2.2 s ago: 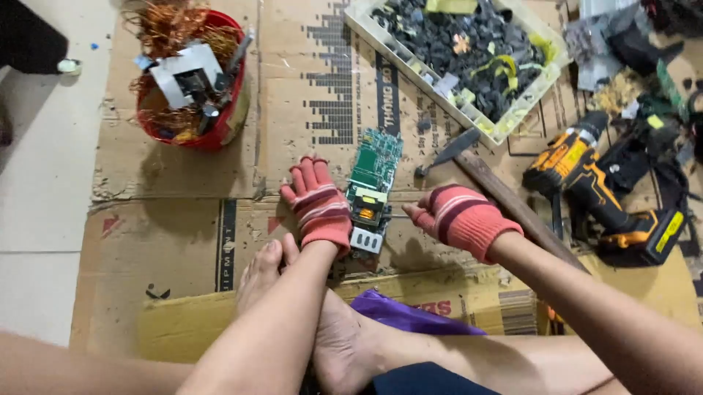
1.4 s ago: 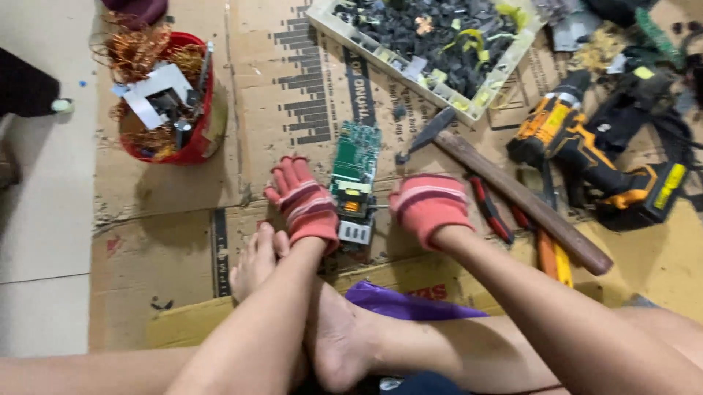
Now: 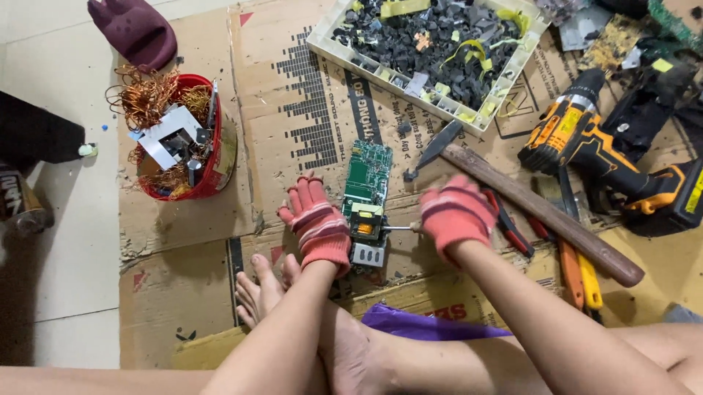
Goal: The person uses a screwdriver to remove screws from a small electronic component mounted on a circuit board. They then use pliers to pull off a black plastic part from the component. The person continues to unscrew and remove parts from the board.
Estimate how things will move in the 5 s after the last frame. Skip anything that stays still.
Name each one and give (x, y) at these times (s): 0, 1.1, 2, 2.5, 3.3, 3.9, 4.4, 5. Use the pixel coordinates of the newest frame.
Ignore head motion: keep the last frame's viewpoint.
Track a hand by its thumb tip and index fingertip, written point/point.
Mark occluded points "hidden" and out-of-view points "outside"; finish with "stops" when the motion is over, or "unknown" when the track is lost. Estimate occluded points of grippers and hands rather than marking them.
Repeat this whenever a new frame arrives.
small screwdriver: (417, 228) (421, 230) (419, 229) (418, 228) (415, 231) (417, 228) (436, 254) hidden
left hand: (329, 210)/(320, 187) (328, 211)/(321, 173) (330, 208)/(318, 170) (329, 207)/(322, 178) (328, 208)/(316, 184) (333, 202)/(320, 180) (341, 209)/(325, 186) (344, 206)/(330, 189)
right hand: (415, 202)/(429, 206) (418, 192)/(430, 194) (425, 186)/(436, 188) (432, 184)/(441, 186) (440, 188)/(449, 190) (411, 233)/(418, 216) (436, 261)/(440, 244) (380, 248)/(397, 237)

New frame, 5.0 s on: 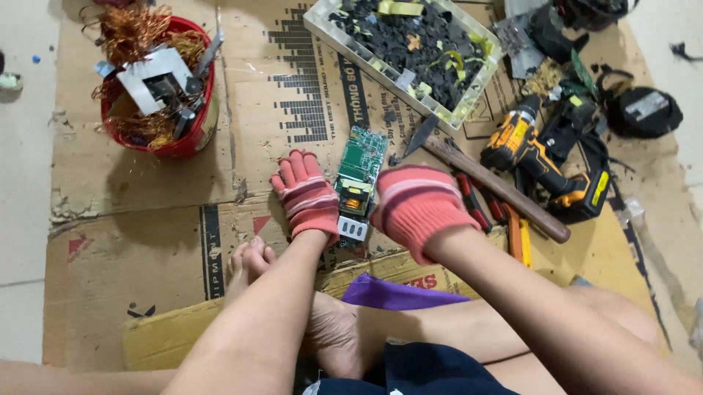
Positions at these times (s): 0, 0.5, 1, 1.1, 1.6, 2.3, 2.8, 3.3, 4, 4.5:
small screwdriver: hidden hidden (375, 220) (377, 219) (389, 232) (408, 223) (400, 229) (401, 224) hidden hidden
right hand: (382, 212)/(395, 205) (380, 192)/(403, 194) (382, 223)/(394, 227) (384, 220)/(394, 226) (387, 233)/(396, 230) (414, 222)/(421, 227) (397, 232)/(408, 234) (399, 229)/(409, 231) (377, 182)/(400, 171) (376, 175)/(396, 162)

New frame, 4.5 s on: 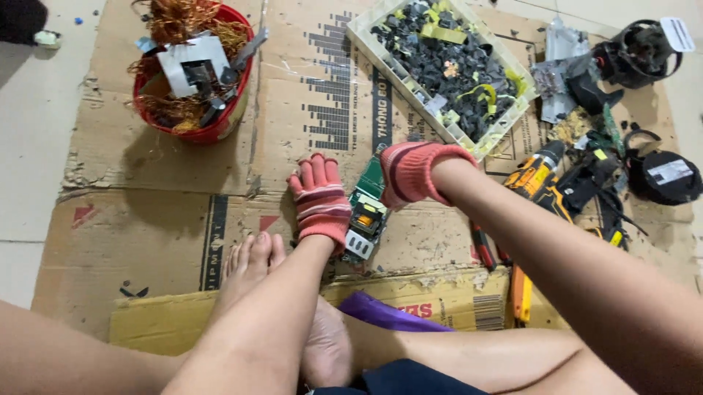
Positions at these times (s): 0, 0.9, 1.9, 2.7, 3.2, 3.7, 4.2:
green circuit board with transformer: (368, 208) (382, 205) (379, 201) (385, 199) (389, 201) stops
small screwdriver: hidden (422, 246) (405, 243) (415, 250) (417, 257) (406, 263) (433, 252)
left hand: (333, 183)/(331, 165) (334, 186)/(333, 166) (335, 181)/(329, 161) (336, 187)/(330, 164) (340, 189)/(331, 162) (342, 182)/(337, 162) (350, 209)/(342, 188)
right hand: (396, 201)/(418, 192) (421, 247)/(425, 237) (412, 263)/(422, 267) (428, 233)/(425, 261) (421, 247)/(420, 267) (404, 260)/(405, 273) (435, 267)/(435, 261)

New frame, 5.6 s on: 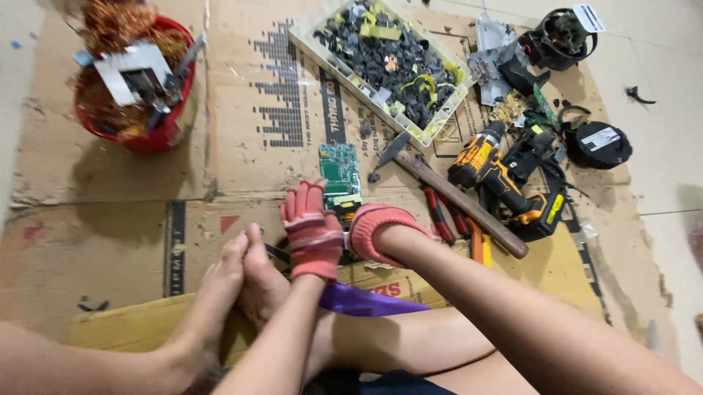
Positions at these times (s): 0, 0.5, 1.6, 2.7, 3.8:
green circuit board with transformer: (343, 194) (362, 203) stops
small screwdriver: hidden hidden (390, 183) (393, 157) (390, 162)
wooden-handled hammer: (453, 199) (453, 199) (506, 262) (495, 300) (552, 335)
left hand: (333, 214)/(324, 181) (385, 239)/(382, 226) (411, 183)/(397, 189) (411, 163)/(405, 161) (402, 167)/(398, 162)
right hand: (359, 190)/(377, 186) (351, 200)/(372, 199) (492, 255)/(498, 244) (481, 301)/(493, 249) (540, 324)/(583, 278)

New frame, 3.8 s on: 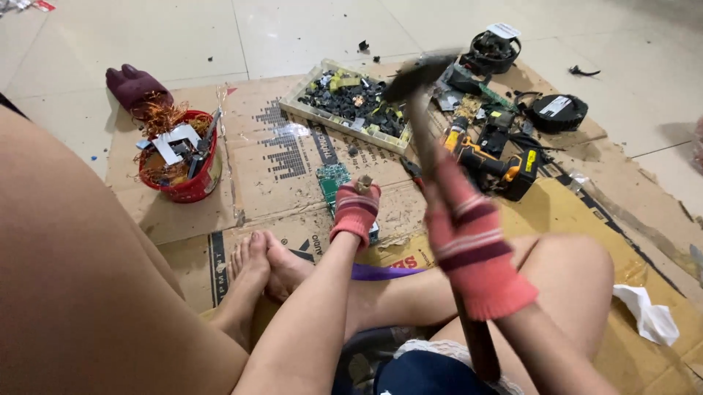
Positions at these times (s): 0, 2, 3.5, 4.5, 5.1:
green circuit board with transformer: (337, 195) (337, 195) (313, 201) stops
small screwdriver: (362, 184) (353, 195) (334, 202) (322, 200) hidden
wooden-handled hammer: (445, 208) (425, 263) (414, 186) stops
left hand: (373, 185)/(370, 183) (373, 193)/(366, 194) (321, 231)/(306, 227) (335, 237)/(319, 224) (330, 231)/(316, 215)
right hand: (425, 198)/(418, 149) (413, 245)/(405, 211) (340, 166)/(336, 182) (334, 167)/(331, 173) (330, 176)/(333, 183)

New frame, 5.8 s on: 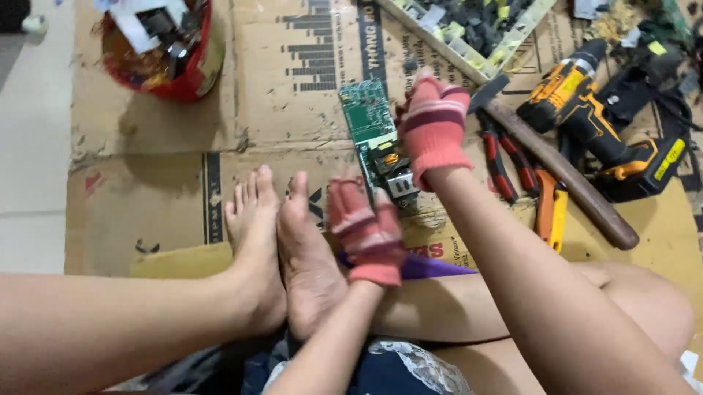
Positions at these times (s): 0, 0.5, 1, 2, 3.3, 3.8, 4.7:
green circuit board with transformer: (378, 143) (378, 143) (397, 152) (405, 156) (406, 155) (392, 160) (400, 166)
small screwdriver: hidden hidden hidden (431, 187) (460, 180) (451, 190) (436, 205)
left hand: (376, 184)/(347, 168) (339, 196)/(325, 189) (353, 133)/(387, 153) (398, 94)/(389, 57) (400, 89)/(391, 53) (394, 99)/(384, 61) (394, 102)/(381, 68)
right hand: (425, 78)/(425, 83) (460, 57)/(464, 69) (457, 60)/(451, 71) (428, 197)/(448, 209) (463, 186)/(456, 182) (422, 179)/(431, 176) (441, 213)/(451, 213)

